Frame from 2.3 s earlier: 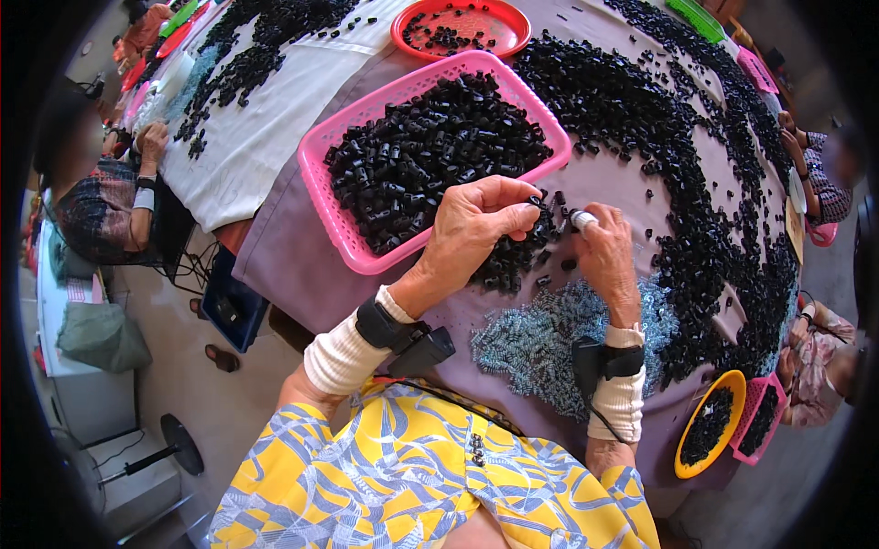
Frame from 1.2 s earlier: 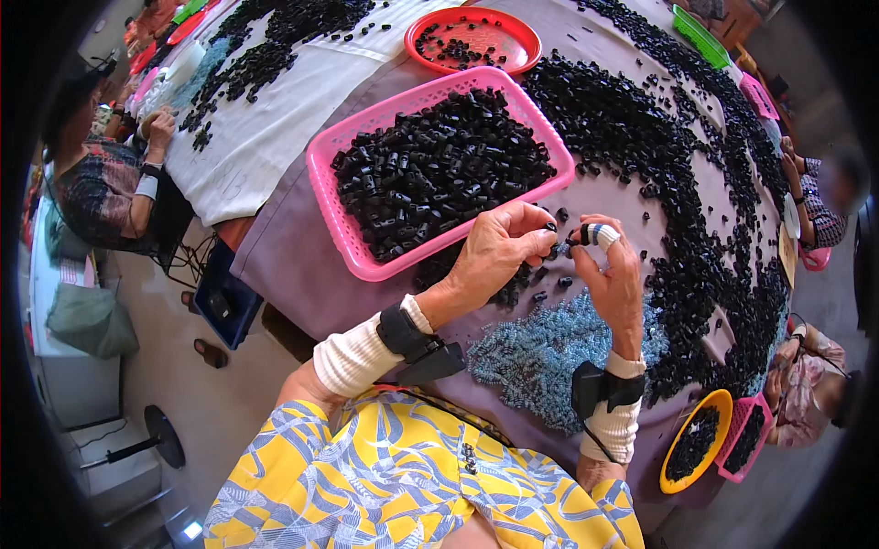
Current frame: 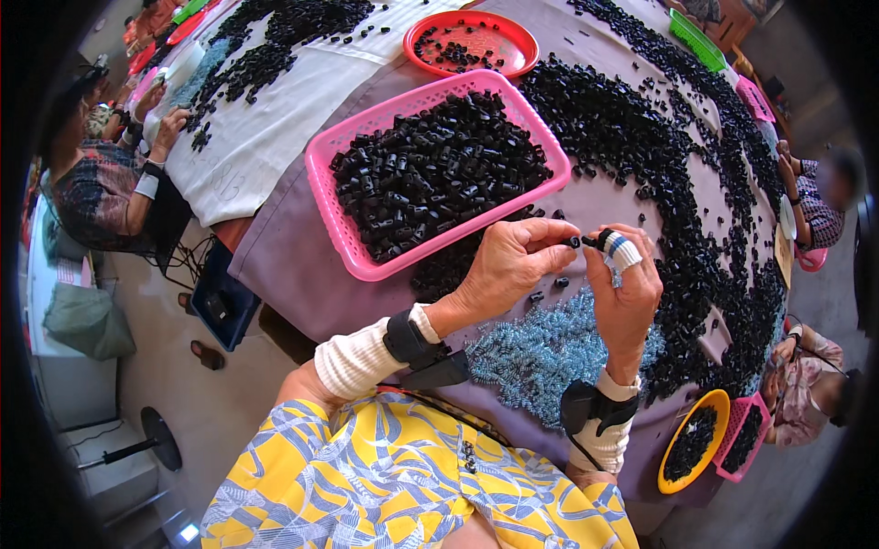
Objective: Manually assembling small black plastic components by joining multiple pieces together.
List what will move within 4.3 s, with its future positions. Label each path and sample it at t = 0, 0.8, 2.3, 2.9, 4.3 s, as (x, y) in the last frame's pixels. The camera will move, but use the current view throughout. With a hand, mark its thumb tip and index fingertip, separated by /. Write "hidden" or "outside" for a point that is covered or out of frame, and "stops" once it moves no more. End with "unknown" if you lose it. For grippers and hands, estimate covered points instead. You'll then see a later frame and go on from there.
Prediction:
small black plastic tube piece: (589, 242) (581, 246) (581, 247) (576, 244) (566, 251)
left hand: (569, 252)/(574, 233) (565, 254)/(573, 237) (560, 260)/(573, 237) (558, 253)/(568, 234) (544, 256)/(558, 243)
right hand: (589, 251)/(600, 241) (583, 254)/(592, 245) (580, 257)/(591, 250) (580, 256)/(589, 244) (564, 264)/(572, 259)

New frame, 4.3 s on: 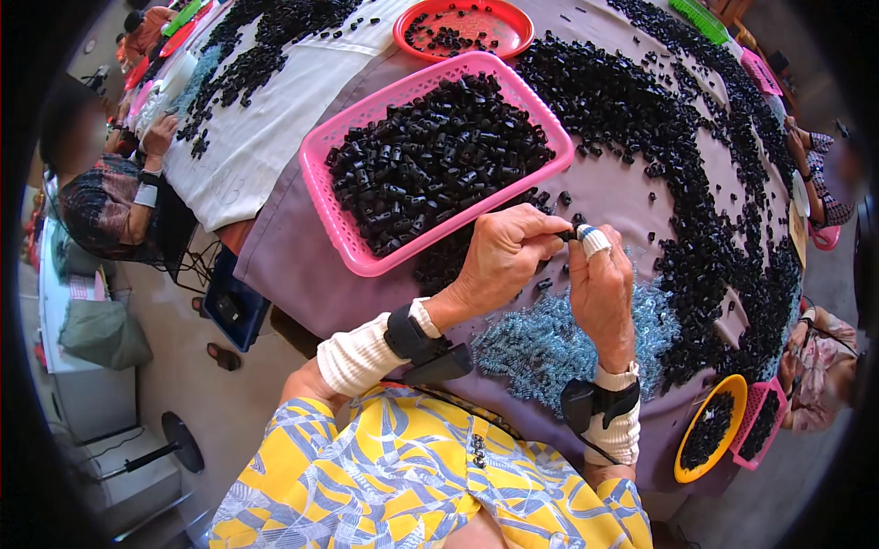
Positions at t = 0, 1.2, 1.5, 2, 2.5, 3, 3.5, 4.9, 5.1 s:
small black plastic tube piece: (573, 236) (576, 241) (571, 243) (569, 238) (570, 239) (570, 243) (559, 262) hidden hidden
left hand: (550, 243)/(564, 228) (556, 249)/(571, 233) (552, 247)/(566, 235) (553, 242)/(562, 232) (556, 235)/(564, 235) (557, 238)/(565, 247) (548, 254)/(552, 269) (503, 208)/(532, 210) (498, 194)/(531, 201)
right hand: (571, 250)/(579, 245) (578, 247)/(583, 245) (571, 251)/(578, 244) (562, 252)/(572, 242) (558, 248)/(575, 236) (557, 252)/(576, 242) (545, 272)/(569, 268) (534, 257)/(544, 239) (538, 256)/(547, 235)

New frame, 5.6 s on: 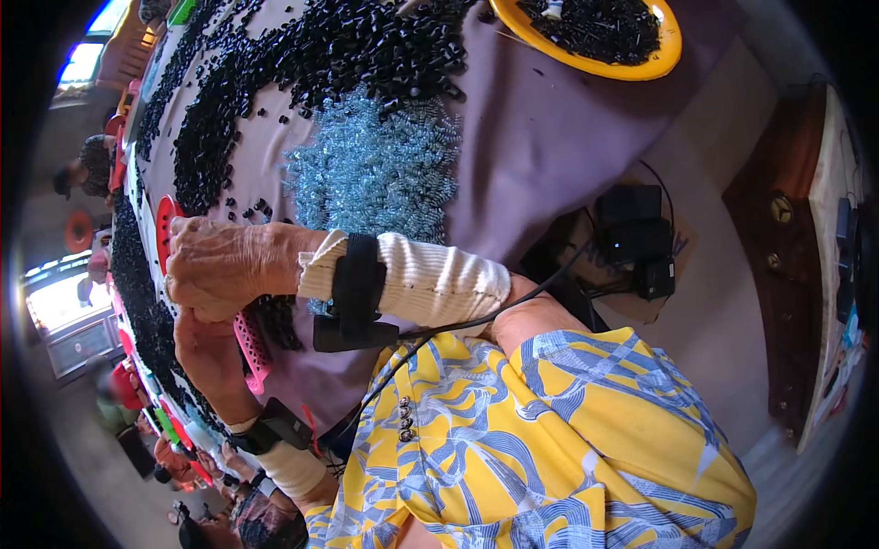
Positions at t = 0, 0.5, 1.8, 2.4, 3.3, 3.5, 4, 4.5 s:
left hand: (178, 314)/(191, 283) (179, 312)/(193, 283) (202, 310)/(209, 290) (217, 293)/(233, 277) (223, 284)/(231, 259) (223, 287)/(230, 263) (196, 293)/(207, 276) (190, 308)/(206, 293)
right hand: (205, 307)/(202, 290) (206, 302)/(203, 288) (222, 312)/(217, 290) (233, 292)/(215, 276) (238, 270)/(216, 261) (237, 270)/(213, 258) (241, 223)/(219, 205) (284, 201)/(280, 193)

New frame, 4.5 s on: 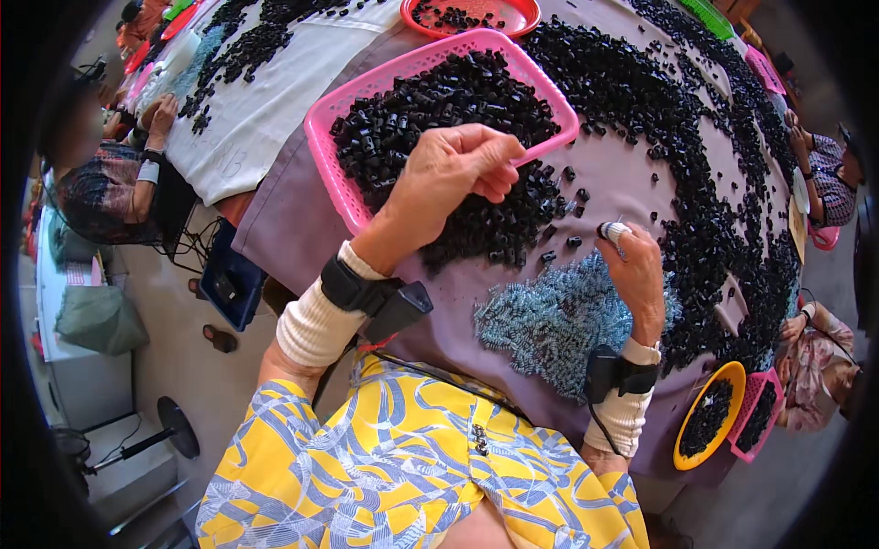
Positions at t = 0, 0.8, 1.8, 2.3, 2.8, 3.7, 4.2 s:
left hand: (508, 137)/(518, 157) (541, 209)/(543, 219) unknown
right hand: (599, 242)/(605, 235) (575, 242)/(581, 232) (581, 213)/(584, 205) (585, 219)/(589, 214) (524, 183)/(524, 180) (473, 207)/(477, 207) (495, 206)/(507, 208)

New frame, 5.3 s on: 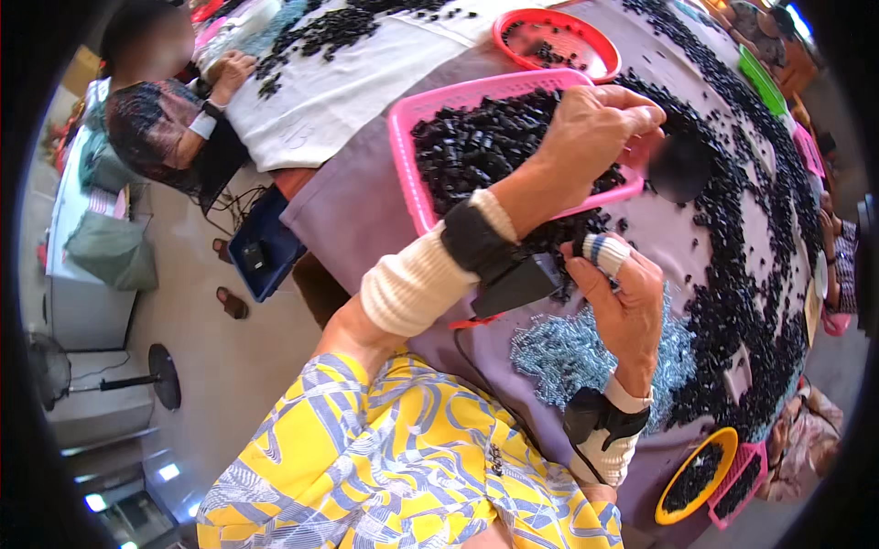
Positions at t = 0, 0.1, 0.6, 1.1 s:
left hand: (656, 115)/(661, 121) (642, 106)/(647, 112) (603, 59)/(616, 65) (585, 16)/(608, 23)
right hand: (562, 268)/(569, 256) (565, 258)/(569, 246) (520, 275)/(523, 257) (521, 262)/(523, 247)

